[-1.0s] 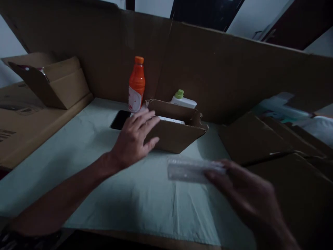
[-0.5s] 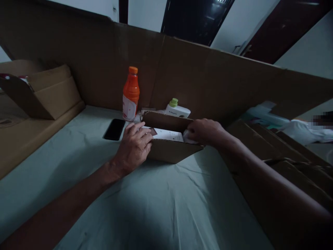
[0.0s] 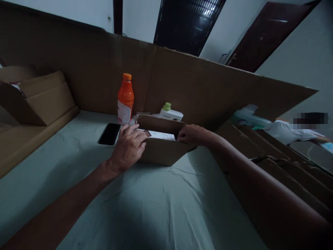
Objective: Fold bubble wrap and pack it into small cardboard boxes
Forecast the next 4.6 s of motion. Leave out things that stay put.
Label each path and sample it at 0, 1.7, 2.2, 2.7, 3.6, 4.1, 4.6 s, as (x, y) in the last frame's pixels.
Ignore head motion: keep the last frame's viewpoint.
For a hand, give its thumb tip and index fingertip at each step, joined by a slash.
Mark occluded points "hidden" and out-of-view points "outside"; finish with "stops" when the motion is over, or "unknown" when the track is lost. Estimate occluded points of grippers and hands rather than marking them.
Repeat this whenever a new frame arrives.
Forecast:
cardboard box with white carton: (160, 142) (156, 153) outside outside outside stops
cardboard box with red packet: (276, 184) (276, 184) (276, 184) (276, 184) (276, 184) (276, 184) (282, 205)
right hand: (181, 140)/(179, 142) (163, 164)/(163, 161) (28, 126)/(33, 117) (21, 130)/(18, 111) (46, 189)/(42, 178) (97, 226)/(95, 214) (294, 195)/(307, 205)

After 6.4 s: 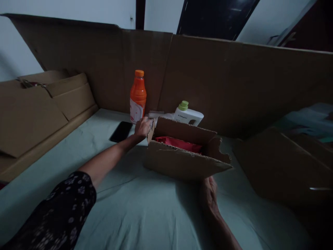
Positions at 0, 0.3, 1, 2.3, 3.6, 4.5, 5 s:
cardboard box with red packet: (185, 151) (184, 151) (180, 155) (180, 155) (180, 155) (175, 146) (173, 144)
long bubble wrap strip: (153, 118) (151, 131) (134, 207) (164, 204) (163, 217) (159, 213) (154, 222)
right hand: (201, 168)/(195, 163) (201, 168)/(194, 162) (172, 234)/(170, 211) (220, 229)/(220, 219) unknown

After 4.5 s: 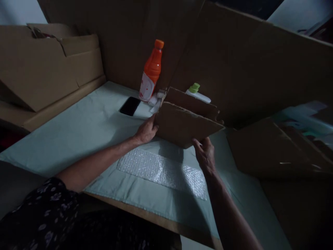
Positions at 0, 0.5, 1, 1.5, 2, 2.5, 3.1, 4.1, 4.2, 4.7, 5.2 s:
long bubble wrap strip: (162, 172) (159, 176) (156, 199) (159, 179) (159, 169) (158, 174) (155, 177) (158, 198) (159, 201) (222, 143) (196, 106)
left hand: (159, 127)/(162, 116) (123, 159)/(124, 159) (162, 147)/(171, 140) (140, 200)/(153, 187) (146, 183)/(151, 164) (143, 182)/(149, 170) (144, 183)/(151, 171) (150, 199)/(157, 171) (151, 202)/(161, 172) (164, 112)/(171, 108) (162, 120)/(168, 119)
right hand: (191, 137)/(192, 135) (193, 186)/(193, 189) unknown

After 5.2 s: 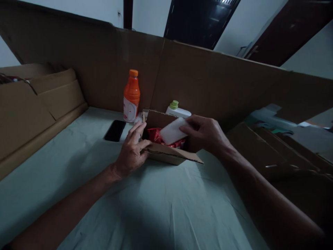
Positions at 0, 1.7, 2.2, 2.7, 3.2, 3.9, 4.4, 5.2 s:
cardboard box with red packet: (169, 139) (208, 148) (82, 155) (67, 128) (64, 122) (78, 103) (77, 103) (80, 103)
long bubble wrap strip: (174, 131) hidden (50, 169) hidden hidden hidden hidden hidden
black smartphone: (115, 131) (115, 131) (115, 131) (115, 131) (115, 131) (115, 131) (114, 121) (128, 129)
left hand: (146, 146)/(152, 145) (175, 166)/(168, 134) (64, 205)/(45, 184) (66, 167)/(47, 153) (73, 159)/(63, 147) (87, 126)/(82, 121) (86, 127)/(87, 124) (91, 125)/(90, 123)

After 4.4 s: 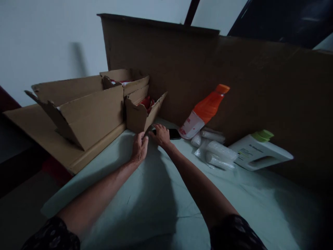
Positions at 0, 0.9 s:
black smartphone: (168, 134) (179, 147)
right hand: (150, 132)/(151, 127) (175, 153)/(182, 147)

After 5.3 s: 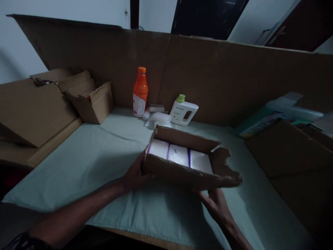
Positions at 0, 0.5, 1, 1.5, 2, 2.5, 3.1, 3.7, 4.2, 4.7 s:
cardboard box with purple-and-white packs: (187, 161) (171, 147) (171, 149) (163, 148) (169, 141) (171, 138) stops
clear bubble wrap sheet: (160, 119) (160, 119) (179, 110) (215, 166) (215, 166) (233, 161) outside (157, 189) (155, 185) (155, 185)
left hand: (157, 175)/(151, 152) (144, 162)/(141, 148) (143, 163)/(141, 149) (142, 162)/(137, 151) (150, 152)/(147, 142) (140, 171)/(138, 158) (196, 229)/(197, 197) (134, 172)/(134, 162) (141, 150)/(137, 135) (141, 157)/(140, 140)
right hand: (192, 186)/(191, 182) (188, 131)/(185, 130) (189, 108)/(188, 111) (232, 174)/(232, 182) (199, 167)/(196, 153) (252, 165)/(243, 165) outside (189, 193)/(189, 186) (193, 168)/(195, 158) (184, 162)/(185, 154)

